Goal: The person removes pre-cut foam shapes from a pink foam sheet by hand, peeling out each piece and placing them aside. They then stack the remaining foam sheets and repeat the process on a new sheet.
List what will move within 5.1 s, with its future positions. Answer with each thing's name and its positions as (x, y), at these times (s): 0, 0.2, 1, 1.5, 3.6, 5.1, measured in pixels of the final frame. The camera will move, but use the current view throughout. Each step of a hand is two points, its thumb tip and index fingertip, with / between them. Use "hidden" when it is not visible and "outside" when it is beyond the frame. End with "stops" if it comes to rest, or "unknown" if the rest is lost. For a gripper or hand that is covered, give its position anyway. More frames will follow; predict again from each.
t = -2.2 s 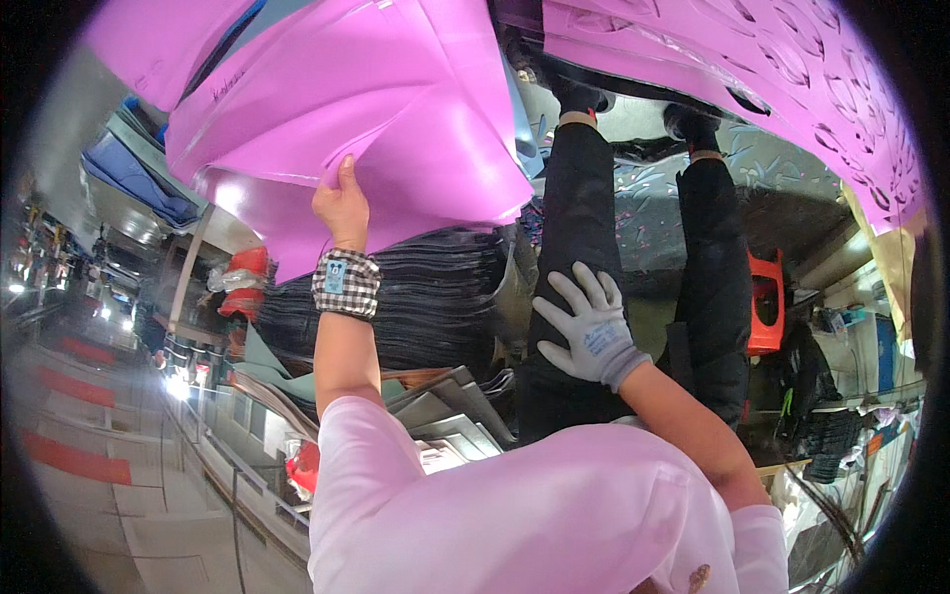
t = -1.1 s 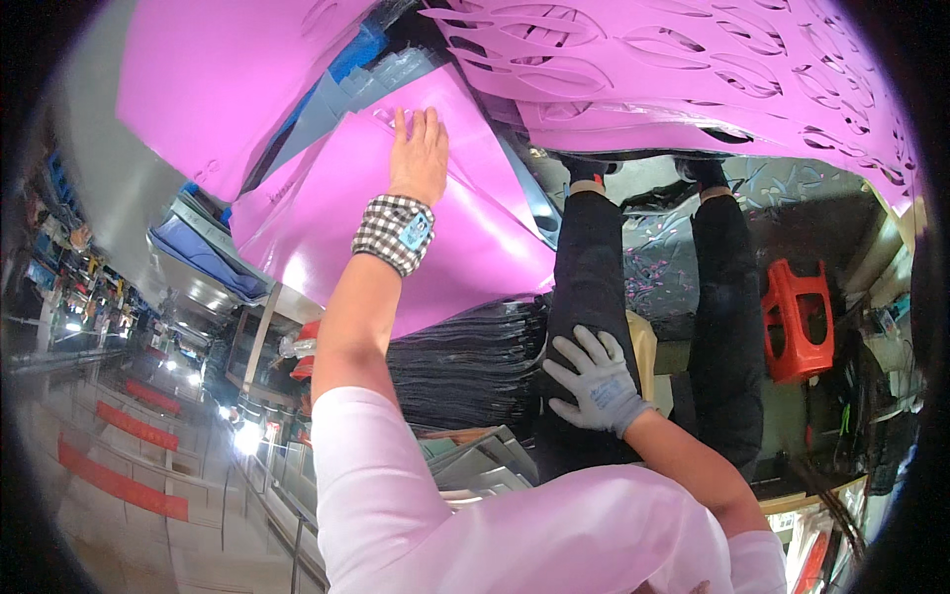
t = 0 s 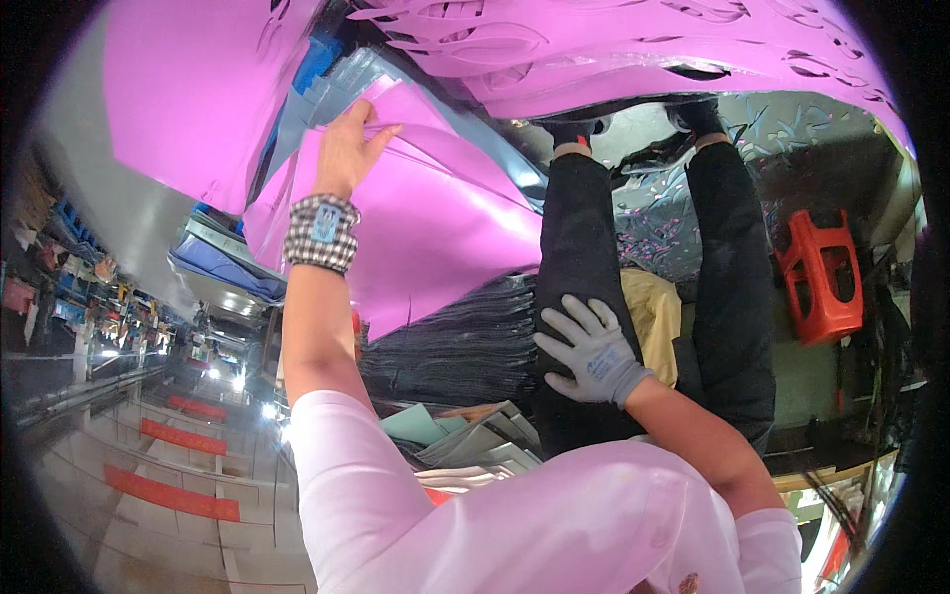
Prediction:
pink foam sheet: (408, 230) (417, 233) (416, 239) (417, 229) (394, 222) (387, 219)
left hand: (395, 130)/(380, 111) (384, 154)/(380, 151) (398, 109)/(381, 94) (396, 140)/(383, 129) (407, 231)/(396, 207) (515, 245)/(518, 235)
right hand: (552, 376)/(545, 338) (555, 375)/(547, 337) (558, 376)/(547, 340) (559, 379)/(546, 341) (570, 379)/(557, 340) (578, 380)/(565, 342)

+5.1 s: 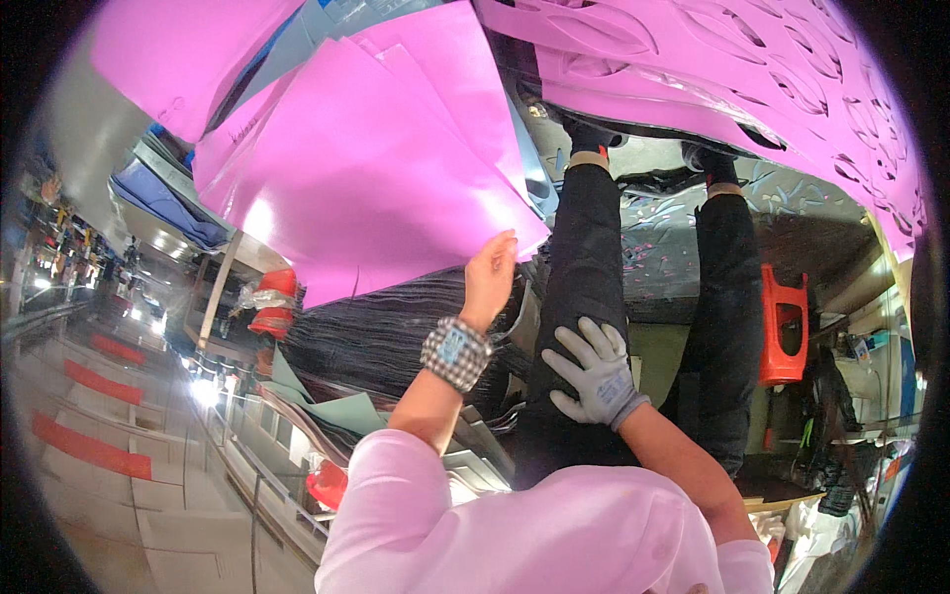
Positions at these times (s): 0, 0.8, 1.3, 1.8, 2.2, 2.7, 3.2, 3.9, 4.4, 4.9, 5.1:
pink foam sheet: (371, 178) (361, 197) (299, 334) (414, 499) outside (638, 545) (693, 507) (680, 536) (647, 578) (617, 514) (627, 477)
left hand: (512, 240)/(512, 228) (478, 245)/(483, 248) (465, 414)/(474, 406) (629, 514)/(629, 497) outside (658, 537)/(654, 545) (712, 517)/(710, 507) (697, 577)/(698, 567) outside (640, 541)/(647, 535) (692, 485)/(709, 483)
right hand: (557, 395)/(551, 355) (593, 376)/(581, 340) (638, 331)/(630, 286) unknown

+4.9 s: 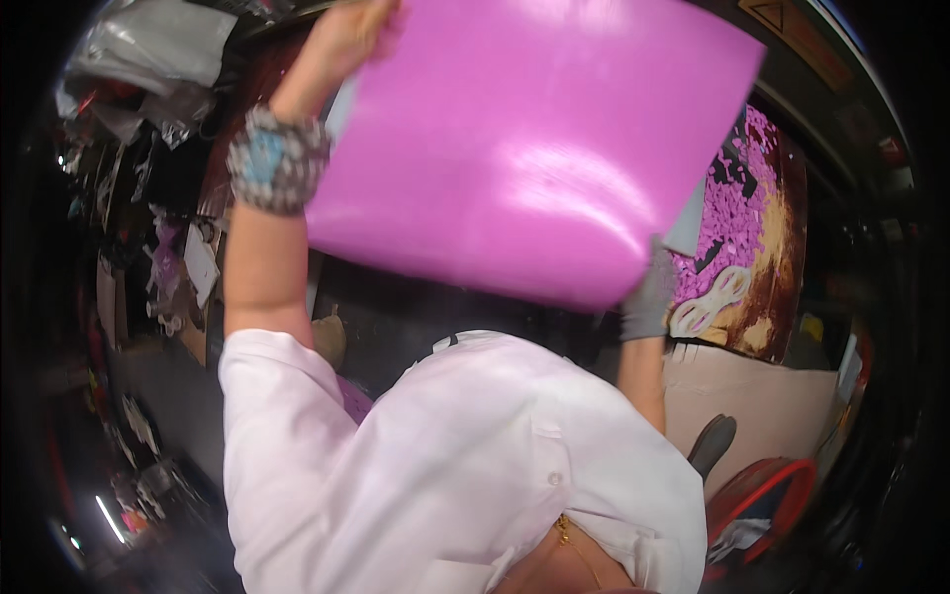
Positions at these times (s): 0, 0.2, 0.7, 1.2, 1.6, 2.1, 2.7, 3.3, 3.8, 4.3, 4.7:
pink foam sheet: (527, 148) (532, 170) (502, 147) (480, 158) (512, 110) (492, 89) (514, 82) (523, 100) stops
sole-shaped metal cutting die: (711, 301) (711, 301) (711, 301) (711, 301) (711, 301) (711, 301) (711, 301) (718, 292) (737, 296) (701, 278) (687, 241)
left hand: (396, 7)/(390, 30) (378, 194)/(350, 195) (331, 55)/(339, 49) (324, 171)/(322, 168) (364, 113)/(363, 121) (350, 110)/(356, 120) (347, 107)/(352, 118) (341, 106)/(348, 114) (339, 107)/(342, 109) stops
right hand: (637, 244)/(651, 233) (678, 257)/(678, 249) (708, 73)/(712, 76) (641, 260)/(643, 264) (667, 162)/(645, 156) (560, 113)/(549, 138) (573, 132)/(552, 160) (683, 294)/(716, 300) (717, 330)/(732, 326) (709, 319)/(694, 282) (702, 285)/(683, 242)

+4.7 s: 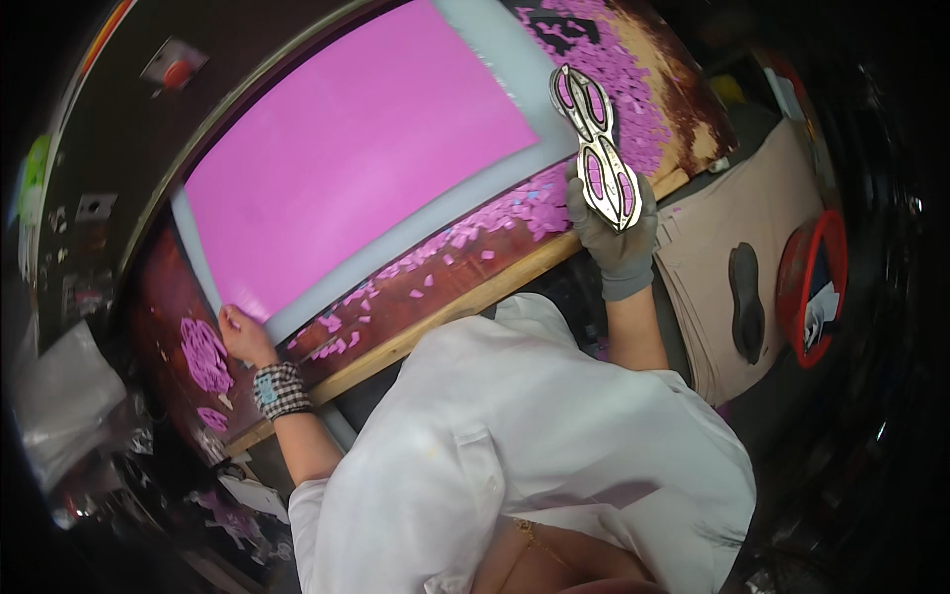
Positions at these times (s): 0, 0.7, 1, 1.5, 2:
pink foam sheet: (349, 151) (344, 174) stops
sole-shaped metal cutting die: (595, 147) (246, 235) (246, 246) (261, 259) hidden
red-brown wooden sliding press table: (408, 193) (408, 193) (408, 193) (387, 229) (395, 240)
left hand: (228, 306)/(223, 306) (274, 294)/(259, 281) (275, 292)/(260, 280) (281, 329)/(267, 315) (314, 347)/(311, 339)
right hand: (640, 172)/(592, 148) (276, 265)/(265, 226) (275, 281)/(255, 244) (445, 99)/(509, 61) (513, 124)/(618, 103)

